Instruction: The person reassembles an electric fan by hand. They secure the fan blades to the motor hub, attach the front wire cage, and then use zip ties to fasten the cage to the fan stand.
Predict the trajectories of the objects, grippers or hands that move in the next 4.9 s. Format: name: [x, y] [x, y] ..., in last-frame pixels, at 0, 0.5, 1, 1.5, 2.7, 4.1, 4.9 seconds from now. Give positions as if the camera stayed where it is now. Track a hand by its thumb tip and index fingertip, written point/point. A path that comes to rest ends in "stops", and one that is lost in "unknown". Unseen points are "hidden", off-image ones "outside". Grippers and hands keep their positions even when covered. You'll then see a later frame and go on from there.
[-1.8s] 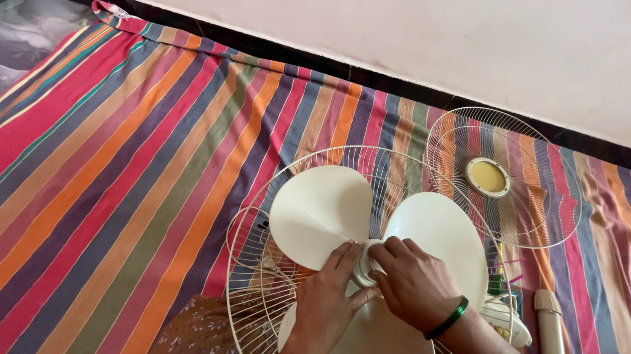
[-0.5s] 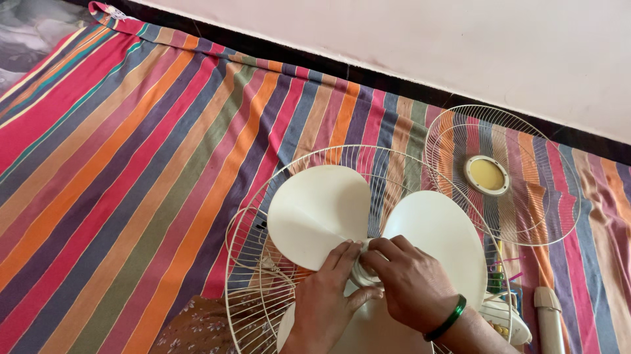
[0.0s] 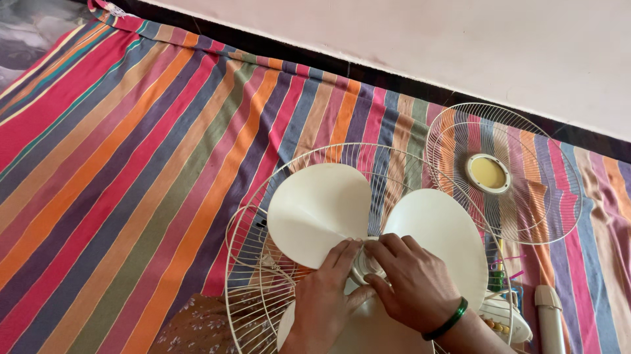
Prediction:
right hand: [375, 280]/[368, 246] [375, 278]/[369, 259] [377, 275]/[370, 262] [370, 274]/[374, 252] [368, 270]/[372, 257] stops

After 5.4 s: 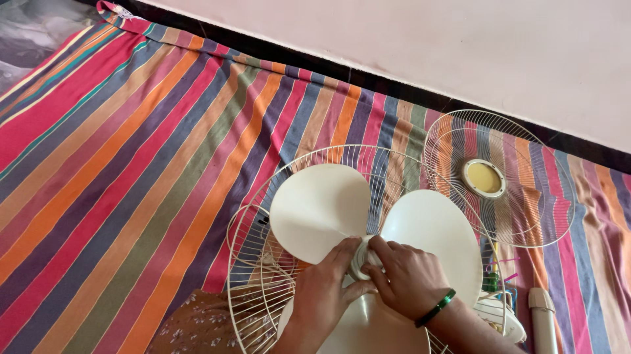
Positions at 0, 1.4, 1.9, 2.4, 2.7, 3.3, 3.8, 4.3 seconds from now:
right hand: [370, 267]/[374, 246] [364, 269]/[367, 255] [362, 264]/[367, 254] [366, 271]/[366, 260] [366, 270]/[366, 259] [364, 264]/[368, 241] [368, 270]/[368, 256] [377, 268]/[373, 239]

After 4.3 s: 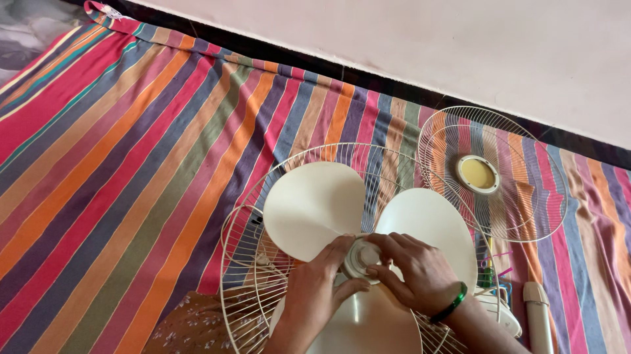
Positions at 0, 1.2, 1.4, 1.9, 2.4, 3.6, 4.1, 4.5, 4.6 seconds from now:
white three-blade fan propeller: [360, 261] [370, 267] stops
white blade locking knob: [367, 256] [378, 266] stops
left hand: [371, 288]/[353, 239] [305, 246]/[284, 226] [305, 257]/[281, 228] [330, 271]/[307, 239] [326, 268]/[305, 238] [326, 268]/[306, 237] [333, 270]/[312, 241] [326, 268]/[306, 238] [327, 270]/[305, 240]
right hand: [374, 269]/[369, 240] [423, 257]/[426, 224] [430, 280]/[432, 246] [423, 284]/[421, 264] [435, 274]/[443, 238] [447, 261]/[449, 246] [423, 268]/[427, 246] [424, 278]/[425, 254] [421, 287]/[422, 258]

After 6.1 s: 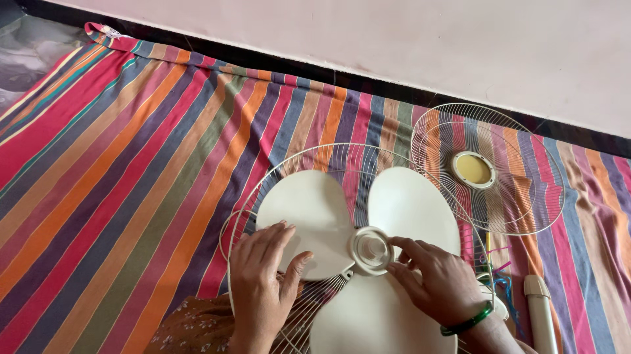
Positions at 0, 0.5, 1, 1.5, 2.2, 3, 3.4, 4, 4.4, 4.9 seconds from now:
white three-blade fan propeller: [368, 253] [365, 255] [364, 258] [363, 258] [360, 254] [376, 238] [374, 236] [369, 235] [370, 238] [347, 256]
white blade locking knob: [374, 249] [371, 251] [371, 253] [387, 241] stops
fan body with rear wire cage: [361, 263] [361, 263] [361, 263] [361, 268] [354, 266] [369, 252] [366, 249] [362, 248] [364, 247] [342, 261]
left hand: [309, 253]/[289, 228] [309, 253]/[289, 229] [305, 254]/[288, 230] [257, 234]/[239, 218] [245, 241]/[250, 224] [257, 229]/[262, 218] [260, 225]/[259, 206] [250, 219]/[247, 195] [253, 188]/[251, 171] [245, 193]/[237, 192]
right hand: [389, 265]/[389, 239] [365, 266]/[372, 238] [361, 262]/[372, 250] [472, 239]/[491, 219] [475, 261]/[463, 247] [490, 252]/[479, 235] [478, 255]/[477, 234] [474, 252]/[473, 233] [482, 237]/[470, 232] [459, 243]/[445, 232]

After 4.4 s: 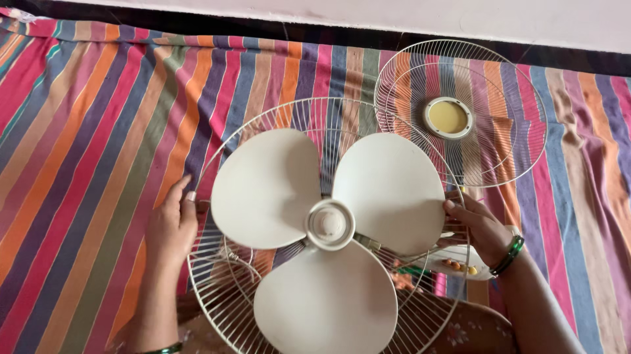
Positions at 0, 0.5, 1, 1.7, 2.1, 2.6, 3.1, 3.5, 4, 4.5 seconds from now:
white three-blade fan propeller: [329, 225] [313, 245] [342, 227] [342, 245] [343, 241] [326, 257] [319, 254] [322, 248] [318, 256] [310, 256]
white blade locking knob: [330, 222] [330, 222] [330, 222] [330, 222] [330, 222] [330, 251] [324, 250] [326, 241] [324, 246] [314, 251]
fan body with rear wire cage: [327, 234] [311, 249] [340, 234] [339, 253] [336, 255] [329, 266] [322, 265] [316, 270] stops
left hand: [192, 192]/[188, 173] [187, 198]/[186, 196] [201, 240]/[214, 249] [193, 277]/[217, 241] [187, 287]/[206, 248] [190, 293]/[205, 267] [188, 296]/[167, 261] [190, 315]/[207, 274] [338, 297]/[318, 199] [331, 308]/[306, 200]
right hand: [448, 203]/[436, 199] [426, 213]/[413, 202] [456, 203]/[471, 184] [472, 246]/[468, 222] [469, 239]/[471, 218] [322, 256]/[323, 235] [328, 258]/[326, 238] [324, 250]/[337, 239] [321, 259]/[330, 233] [323, 263]/[316, 230]

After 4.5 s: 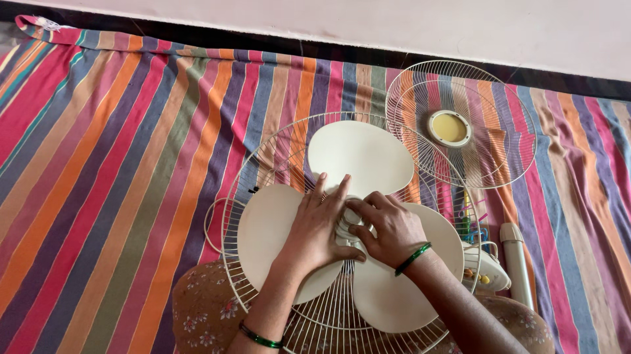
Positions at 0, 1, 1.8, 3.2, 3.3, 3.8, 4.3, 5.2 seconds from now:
left hand: [363, 264]/[346, 176] [361, 240]/[340, 171] [360, 238]/[339, 170] [356, 235]/[338, 171] [355, 237]/[341, 172] [361, 245]/[341, 172] [359, 243]/[341, 172] [352, 234]/[342, 171]
right hand: [357, 228]/[352, 202] [352, 228]/[354, 210] [349, 224]/[361, 213] [347, 227]/[355, 212] [347, 224]/[353, 214] [359, 230]/[348, 218] [351, 228]/[349, 220] [350, 225]/[355, 211]

